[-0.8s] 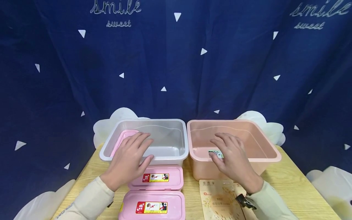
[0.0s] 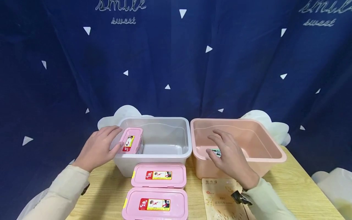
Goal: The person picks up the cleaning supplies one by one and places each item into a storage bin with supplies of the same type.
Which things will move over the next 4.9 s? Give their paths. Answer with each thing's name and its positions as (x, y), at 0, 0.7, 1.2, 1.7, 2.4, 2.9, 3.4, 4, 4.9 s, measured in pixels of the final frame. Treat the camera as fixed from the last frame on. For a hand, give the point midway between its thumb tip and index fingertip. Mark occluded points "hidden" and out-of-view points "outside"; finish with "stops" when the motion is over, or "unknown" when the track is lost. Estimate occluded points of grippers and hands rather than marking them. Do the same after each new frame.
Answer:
left hand: (123, 136) (108, 138) (108, 140) (110, 142) (108, 141) (108, 140) (112, 142) stops
right hand: (210, 143) (200, 143) (198, 143) (185, 148) (150, 156) (134, 159) (134, 161) (136, 162) (169, 183)

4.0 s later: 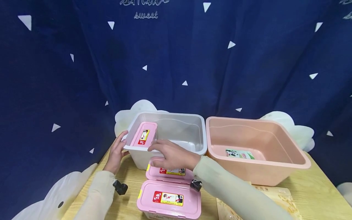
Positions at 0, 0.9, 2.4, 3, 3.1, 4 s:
right hand: (151, 156) (184, 179) (189, 211) (183, 205) (183, 205) (180, 199)

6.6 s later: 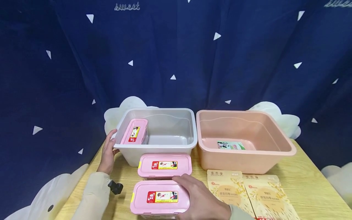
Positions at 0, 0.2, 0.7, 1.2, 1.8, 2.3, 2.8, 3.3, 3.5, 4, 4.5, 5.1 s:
pink-lidded laundry pod box: (161, 200) (165, 197) (180, 188) (197, 172) (197, 146) (185, 134) (178, 127) (173, 121) (173, 118) (169, 112) (166, 112) (166, 117)
right hand: (175, 197) (179, 194) (194, 185) (212, 171) (211, 144) (200, 130) (193, 121) (187, 114) (186, 111) (180, 105) (176, 105) (174, 110)

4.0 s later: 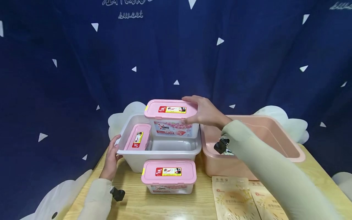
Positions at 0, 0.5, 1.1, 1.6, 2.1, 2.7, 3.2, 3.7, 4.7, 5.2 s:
pink-lidded laundry pod box: (173, 118) (170, 118) (170, 122) (170, 124) (170, 127) (169, 131) (169, 133) (168, 135) stops
right hand: (184, 111) (179, 110) (178, 115) (178, 117) (177, 119) (175, 125) (177, 130) (178, 133) (178, 134) (174, 122)

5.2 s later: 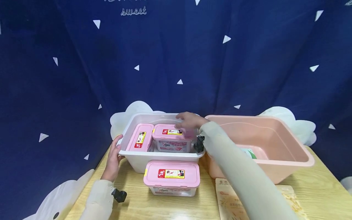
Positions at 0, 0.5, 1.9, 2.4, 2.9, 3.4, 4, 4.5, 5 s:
right hand: (177, 122) (178, 133) (194, 177) (190, 177) (183, 180) (182, 180) (181, 180) (182, 179) (185, 180)

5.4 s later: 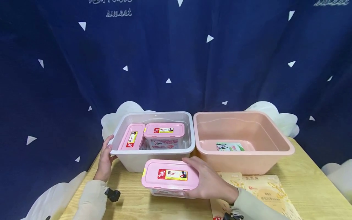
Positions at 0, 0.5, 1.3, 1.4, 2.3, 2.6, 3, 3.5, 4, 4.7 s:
pink-lidded laundry pod box: (171, 178) (184, 176) (194, 170) (196, 168) (197, 131) (191, 131) (179, 130) (166, 128) (158, 128) (155, 133)
right hand: (183, 176) (198, 174) (208, 170) (210, 168) (211, 130) (204, 129) (192, 128) (179, 123) (170, 123) (166, 128)

